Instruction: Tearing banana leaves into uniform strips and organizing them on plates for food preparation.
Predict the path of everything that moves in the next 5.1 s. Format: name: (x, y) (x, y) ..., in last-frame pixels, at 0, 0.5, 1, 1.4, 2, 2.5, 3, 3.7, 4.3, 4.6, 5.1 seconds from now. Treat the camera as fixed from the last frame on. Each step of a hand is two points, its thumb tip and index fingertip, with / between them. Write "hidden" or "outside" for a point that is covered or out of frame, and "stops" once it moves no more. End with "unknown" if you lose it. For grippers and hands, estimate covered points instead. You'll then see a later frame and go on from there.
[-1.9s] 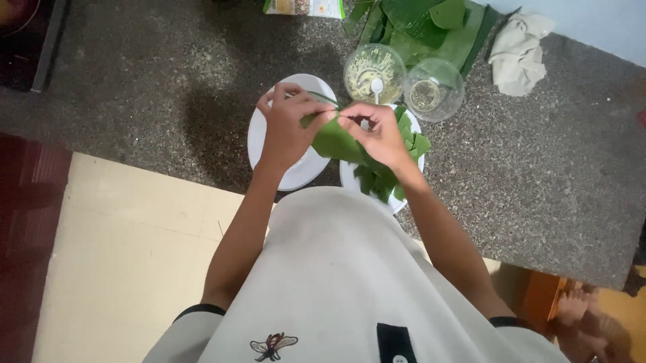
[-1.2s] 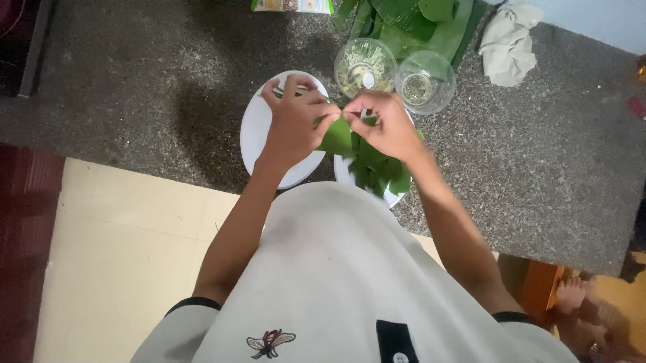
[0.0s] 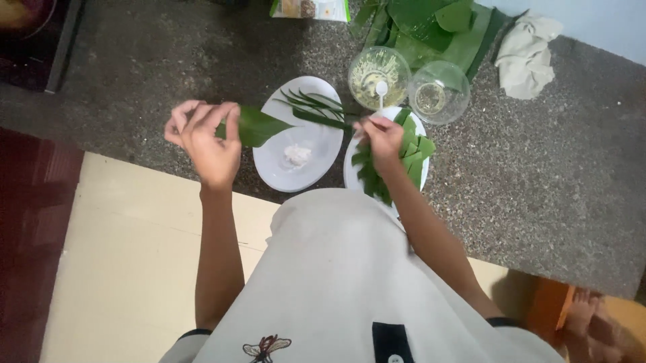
green banana leaf piece: (253, 127) (311, 137) (338, 133) (341, 145) (344, 145) (346, 160) (274, 108) (270, 130) (360, 147) (360, 146) (369, 157)
left hand: (238, 108)/(238, 108) (305, 111)/(303, 111) (336, 103)/(335, 104) (348, 116)/(347, 116) (348, 117)/(347, 129) (346, 123)/(346, 136) (250, 79)/(248, 80) (262, 104)/(256, 108) (349, 114)/(349, 111) (358, 112)/(360, 111) (374, 118)/(371, 123)
right hand: (362, 124)/(363, 120) (337, 115)/(334, 112) (347, 118)/(343, 117) (358, 117)/(352, 115) (359, 123)/(354, 123) (365, 131)/(356, 133) (428, 148)/(424, 147) (364, 123)/(363, 122) (360, 117)/(358, 115) (367, 116)/(362, 112) (378, 121)/(377, 121)

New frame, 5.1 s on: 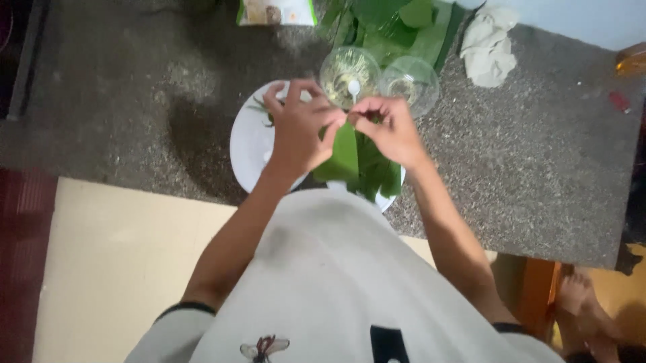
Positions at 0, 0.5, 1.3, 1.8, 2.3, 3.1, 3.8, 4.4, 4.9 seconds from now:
green banana leaf piece: (342, 154) (309, 112) (241, 137) (327, 140) (330, 146) (328, 168) (335, 162) (264, 111) (214, 130)
left hand: (343, 116)/(340, 122) (293, 82)/(290, 88) (224, 116)/(223, 118) (321, 109)/(325, 113) (334, 121)/(334, 121) (337, 117)/(334, 128) (339, 116)/(339, 125) (237, 84)/(236, 92) (182, 114)/(186, 113)
right hand: (347, 118)/(345, 118) (432, 125)/(428, 126) (347, 121)/(350, 118) (327, 127)/(330, 122) (346, 121)/(342, 119) (343, 126)/(341, 127) (354, 122)/(348, 120) (406, 139)/(401, 141) (332, 112)/(330, 111)

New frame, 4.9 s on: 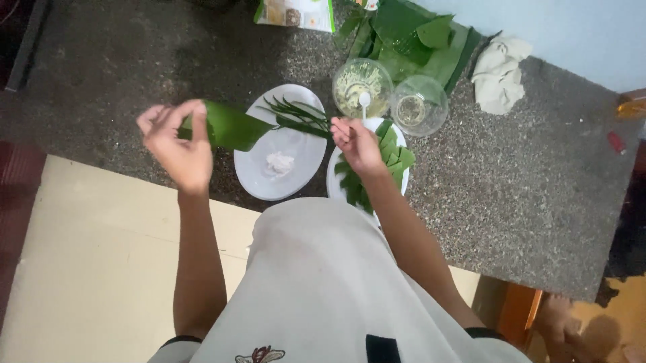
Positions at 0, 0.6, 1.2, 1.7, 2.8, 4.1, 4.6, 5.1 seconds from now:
green banana leaf piece: (226, 126) (332, 150) (344, 151) (338, 162) (298, 127) (343, 145) (348, 154) (347, 159)
left hand: (196, 107)/(200, 106) (333, 119)/(335, 120) (343, 122)/(341, 123) (348, 122)/(343, 132) (279, 99)/(274, 96) (342, 112)/(345, 112) (351, 121)/(351, 123) (348, 123)/(346, 132)
right hand: (344, 120)/(342, 119) (337, 125)/(336, 119) (350, 127)/(348, 122) (354, 131)/(356, 134) (419, 145)/(413, 145) (346, 124)/(346, 125) (360, 121)/(354, 118) (357, 128)/(356, 132)

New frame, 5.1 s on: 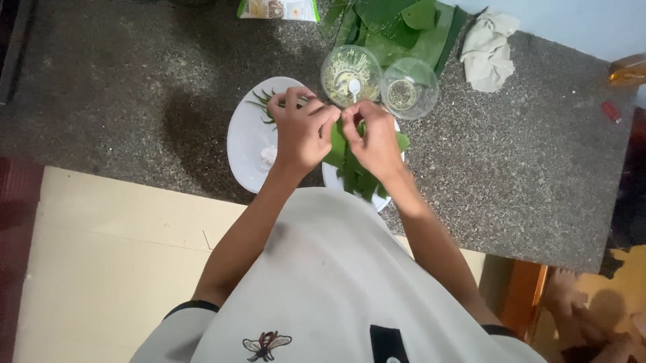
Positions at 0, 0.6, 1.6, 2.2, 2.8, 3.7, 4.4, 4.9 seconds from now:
green banana leaf piece: (336, 147) (341, 139) (267, 147) (321, 144) (319, 138) (261, 105) (262, 136) (311, 142)
left hand: (334, 111)/(333, 121) (329, 113)/(337, 119) (260, 126)/(257, 125) (310, 112)/(315, 114) (316, 119)/(316, 131) (234, 78)/(240, 88) (252, 115)/(250, 114) (303, 114)/(305, 114)
right hand: (344, 116)/(343, 120) (351, 117)/(348, 122) (345, 119)/(347, 119) (322, 117)/(317, 122) (326, 124)/(329, 127) (418, 132)/(413, 132) (336, 121)/(334, 123) (313, 124)/(311, 123)

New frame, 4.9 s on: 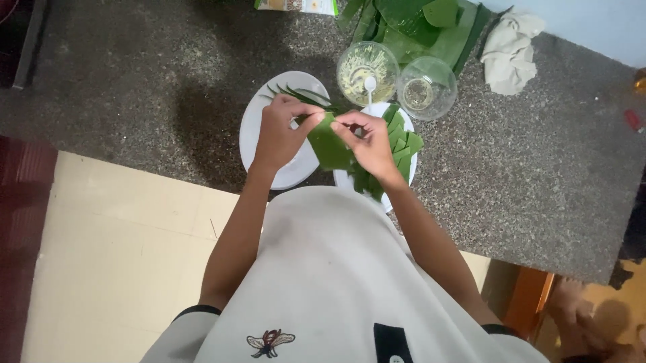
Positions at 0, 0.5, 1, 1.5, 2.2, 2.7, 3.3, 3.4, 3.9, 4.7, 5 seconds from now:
green banana leaf piece: (328, 142) (325, 152) (322, 158) (332, 146) (245, 129) (298, 144) (324, 155) (324, 157) (330, 160) (263, 103) (230, 120)
left hand: (322, 113)/(323, 113) (334, 120)/(334, 120) (336, 119)/(333, 122) (336, 116)/(333, 125) (221, 105)/(224, 106) (293, 116)/(292, 117) (331, 125)/(332, 126) (331, 124)/(331, 126) (343, 125)/(338, 131) (227, 78)/(228, 81) (196, 97)/(195, 95)
right hand: (331, 124)/(329, 123) (340, 121)/(338, 121) (341, 123)/(343, 127) (349, 121)/(344, 125) (359, 120)/(360, 121) (347, 117)/(342, 117) (336, 127)/(334, 127) (338, 128)/(339, 130) (346, 128)/(347, 132) (405, 128)/(401, 129) (371, 124)/(368, 125)

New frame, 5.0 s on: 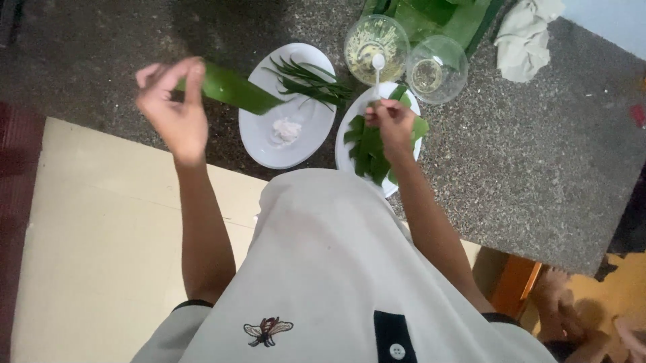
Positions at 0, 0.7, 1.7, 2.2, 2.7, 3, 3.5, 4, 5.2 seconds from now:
green banana leaf piece: (232, 89) (316, 120) (336, 128) (338, 136) (359, 121) (343, 95) (245, 86) (261, 112) (355, 128)
left hand: (196, 61)/(195, 58) (311, 88)/(310, 84) (344, 94)/(342, 101) (346, 91)/(344, 102) (358, 89)/(357, 97) (324, 61)/(322, 68) (211, 62)/(214, 61) (241, 91)/(241, 92) (362, 90)/(362, 92)
right hand: (380, 103)/(377, 104) (335, 110)/(334, 100) (351, 97)/(349, 97) (354, 97)/(354, 102) (369, 92)/(366, 96) (408, 100)/(406, 102) (388, 103)/(388, 104) (363, 106)/(360, 108) (369, 94)/(368, 92)

